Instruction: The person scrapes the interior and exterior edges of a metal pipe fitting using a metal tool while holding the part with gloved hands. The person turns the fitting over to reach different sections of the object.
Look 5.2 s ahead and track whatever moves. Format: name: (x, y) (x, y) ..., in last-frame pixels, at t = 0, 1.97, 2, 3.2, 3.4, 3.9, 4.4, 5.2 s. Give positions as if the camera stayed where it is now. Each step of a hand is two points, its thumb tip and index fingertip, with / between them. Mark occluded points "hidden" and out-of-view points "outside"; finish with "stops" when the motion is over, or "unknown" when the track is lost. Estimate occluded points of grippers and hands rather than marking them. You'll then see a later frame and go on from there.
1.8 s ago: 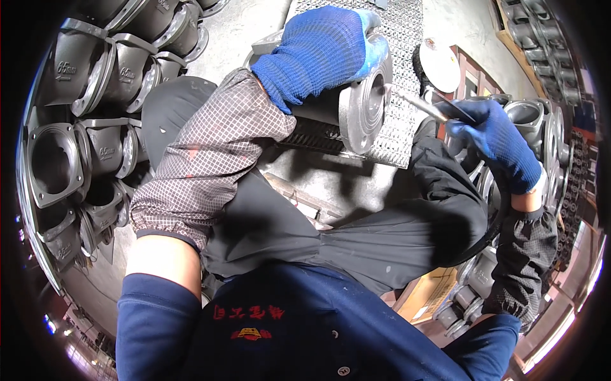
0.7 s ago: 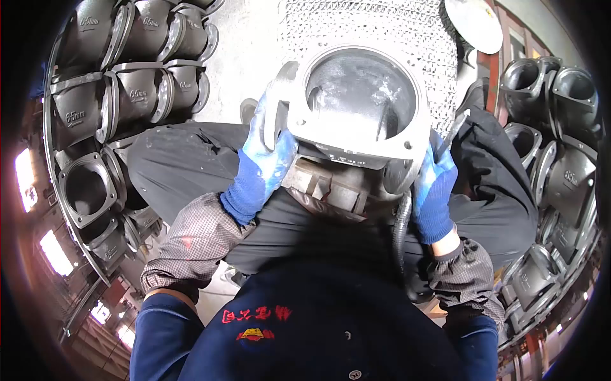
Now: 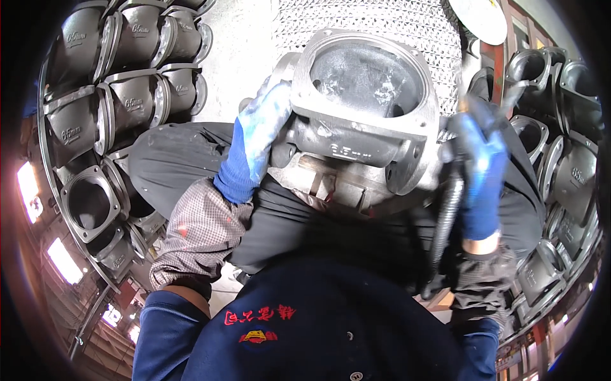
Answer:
gray flanged metal pipe fitting: (355, 116) (360, 114) (360, 111) (297, 81) (298, 78) (264, 91) (265, 63) (311, 67)
air die grinder with ribbed hose: (458, 152) (447, 88) (446, 86) (396, 84) (395, 73) (320, 128) (216, 137) (470, 103)
flat metal scraper blade: (502, 112) (478, 62) (479, 58) (393, 68) (398, 57) (520, 106) (270, 233) (495, 82)
left hand: (283, 108)/(294, 91) (299, 108)/(302, 90) (300, 106)/(302, 83) (269, 66)/(240, 12) (271, 61)/(242, 11) (231, 85)/(218, 25) (217, 74)/(213, 18) (268, 53)/outside
right hand: (464, 117)/(457, 101) (446, 69)/(440, 62) (446, 67)/(439, 60) (410, 94)/(409, 98) (407, 83)/(408, 72) (372, 111)/(353, 54) (245, 85)/(209, 155) (474, 90)/(465, 94)

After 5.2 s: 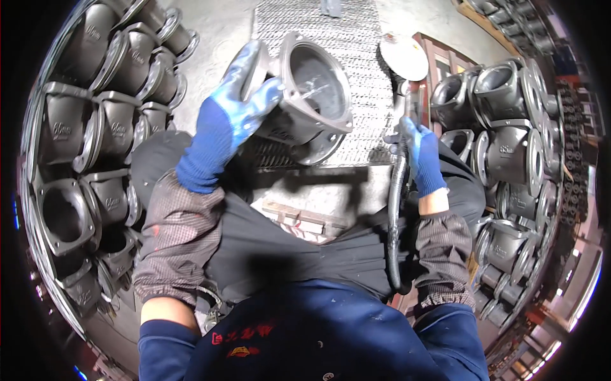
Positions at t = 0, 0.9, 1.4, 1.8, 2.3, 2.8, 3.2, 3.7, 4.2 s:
gray flanged metal pipe fitting: (301, 100) (282, 93) (275, 95) (259, 106) (256, 114) stops
air die grinder with ribbed hose: (404, 124) (401, 182) stops
flat metal scraper blade: (421, 107) (422, 98) (418, 91) (380, 53) (332, 35) (309, 35) (331, 43) (347, 42) (329, 52)
left hand: (275, 88)/(259, 46) (227, 90)/(219, 64) (222, 92)/(214, 69) (209, 103)/(207, 93) (212, 112)/(201, 95) (210, 108)/(193, 93) (211, 115)/(196, 92) (211, 112)/(198, 93) (213, 111)/(201, 94)
right hand: (406, 116)/(400, 122) (428, 102)/(424, 95) (422, 100)/(415, 92) (393, 64)/(385, 56) (286, 74)/(272, 78) (269, 81)/(264, 80) (262, 79)/(259, 77) (264, 77)/(265, 74) (265, 82)/(262, 83)

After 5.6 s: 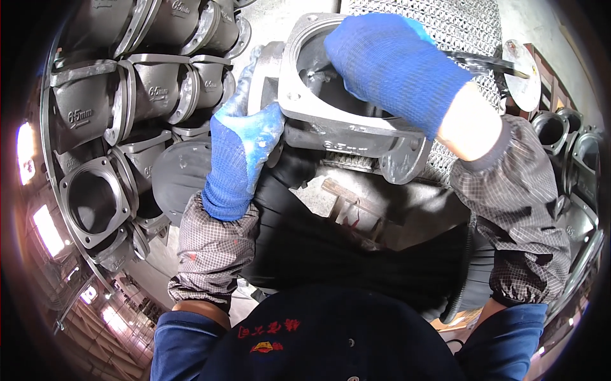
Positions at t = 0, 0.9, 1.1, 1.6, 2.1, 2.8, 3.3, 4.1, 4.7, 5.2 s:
gray flanged metal pipe fitting: (339, 110) (351, 104) (368, 111) (394, 135) (399, 134) (395, 130) (396, 130) (394, 127) (397, 123) (404, 129)
flat metal scraper blade: (463, 59) (472, 54) (473, 53) (442, 219) (433, 177) (414, 120) (416, 122) (443, 216) hidden hidden
left hand: (283, 98)/(278, 81) (280, 106)/(273, 74) (301, 122)/(289, 84) (345, 168)/(335, 97) (341, 113)/(321, 59) (340, 110)/(312, 56) (341, 109)/(311, 57) (328, 112)/(303, 57) (337, 114)/(308, 55) (341, 117)/(322, 54)
right hand: (355, 70)/(353, 66) (436, 28)/(415, 9) (483, 77)/(468, 63) (471, 141)/(463, 122) (445, 179)/(449, 160) (421, 167)/(424, 155) (418, 168)/(423, 157) (449, 163)/(455, 145) (436, 112)/(430, 98) (442, 111)/(431, 98)

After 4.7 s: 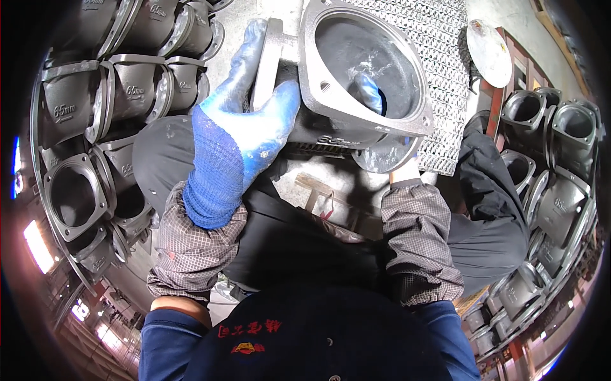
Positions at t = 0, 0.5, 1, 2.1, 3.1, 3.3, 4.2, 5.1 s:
gray flanged metal pipe fitting: (348, 90) (355, 94) (354, 94) (376, 163) (380, 161) (371, 156) (355, 110) (348, 101)
flat metal scraper blade: hidden hidden hidden (444, 169) (437, 168) (441, 157) (454, 115) (433, 89)
left hand: (287, 86)/(260, 37) (291, 89)/(271, 34) (290, 94)/(265, 39) (368, 183)/(378, 112) (356, 179)/(375, 109) (356, 180)/(372, 107) (289, 115)/(271, 48) (291, 73)/(277, 23)
right hand: (400, 91)/(394, 80) (405, 89)/(395, 79) (444, 92)/(440, 91) (461, 183)/(459, 171) (471, 192)/(459, 172) (473, 169)/(479, 138) (433, 124)/(420, 107) (499, 90)/(478, 67)

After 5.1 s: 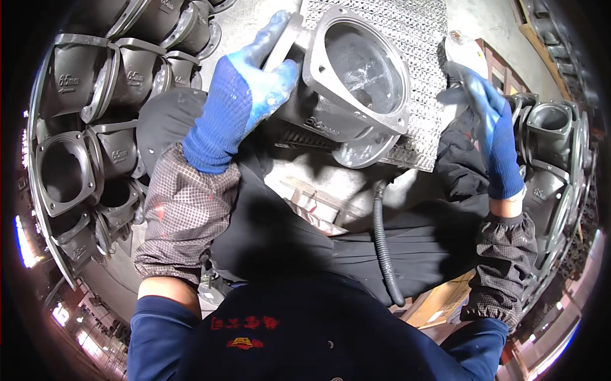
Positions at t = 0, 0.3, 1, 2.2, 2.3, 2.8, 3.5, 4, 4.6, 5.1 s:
gray flanged metal pipe fitting: (339, 90) (350, 94) (353, 100) (349, 103) (356, 103) (351, 103) (354, 101) (353, 95) (327, 84) (300, 86)
flat metal scraper blade: (414, 87) (407, 79) (497, 116) (489, 111) (497, 119) (494, 121) (497, 125) (499, 109) (402, 99) (371, 139)
left hand: (292, 62)/(284, 21) (313, 50)/(332, 9) (353, 55)/(360, 16) (354, 57)/(361, 21) (357, 55)/(367, 13) (356, 58)/(365, 12) (341, 47)/(365, 5) (330, 56)/(328, 19) (263, 61)/(262, 28) (238, 97)/(243, 87)
right hand: (471, 83)/(453, 67) (451, 110)/(426, 82) (418, 86)/(417, 76) (402, 89)/(413, 87) (411, 93)/(420, 89) (408, 82)/(420, 89) (410, 93)/(404, 82) (410, 72)/(400, 59) (405, 103)/(387, 96) (372, 98)/(367, 92)

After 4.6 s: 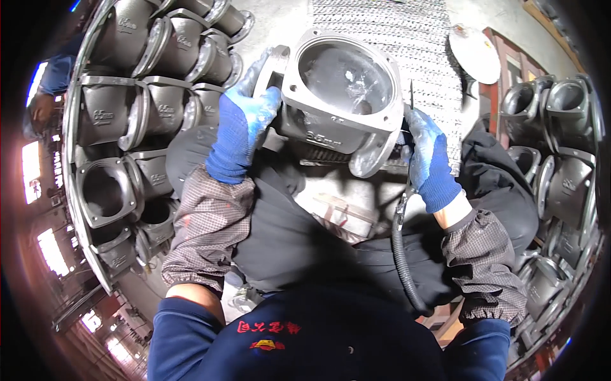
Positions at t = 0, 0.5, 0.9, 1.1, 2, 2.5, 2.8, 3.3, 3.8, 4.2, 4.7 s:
gray flanged metal pipe fitting: (336, 103) (314, 108) (321, 110) (331, 107) (359, 106) (361, 93) stops
flat metal scraper blade: (411, 107) (387, 150) (392, 144) (402, 136) (430, 140) (429, 128) (428, 125) (423, 56) (415, 53) (504, 118) hidden
left hand: (274, 90)/(269, 60) (259, 124)/(263, 114) (267, 113)/(275, 102) (282, 102)/(286, 88) (298, 61)/(317, 61) (294, 53)/(314, 54) (295, 59)/(311, 57) (295, 65)/(315, 64) (294, 65)/(314, 64) (297, 64)/(318, 63) (299, 63)/(318, 60)
right hand: (414, 110)/(398, 106) (382, 110)/(379, 105) (390, 95)/(381, 93) (402, 89)/(389, 92) (432, 94)/(415, 95) (429, 96)/(420, 92) (429, 98)/(418, 94) (433, 67)/(428, 52) (436, 73)/(425, 53) (446, 75)/(423, 52) (399, 41)/(422, 43)

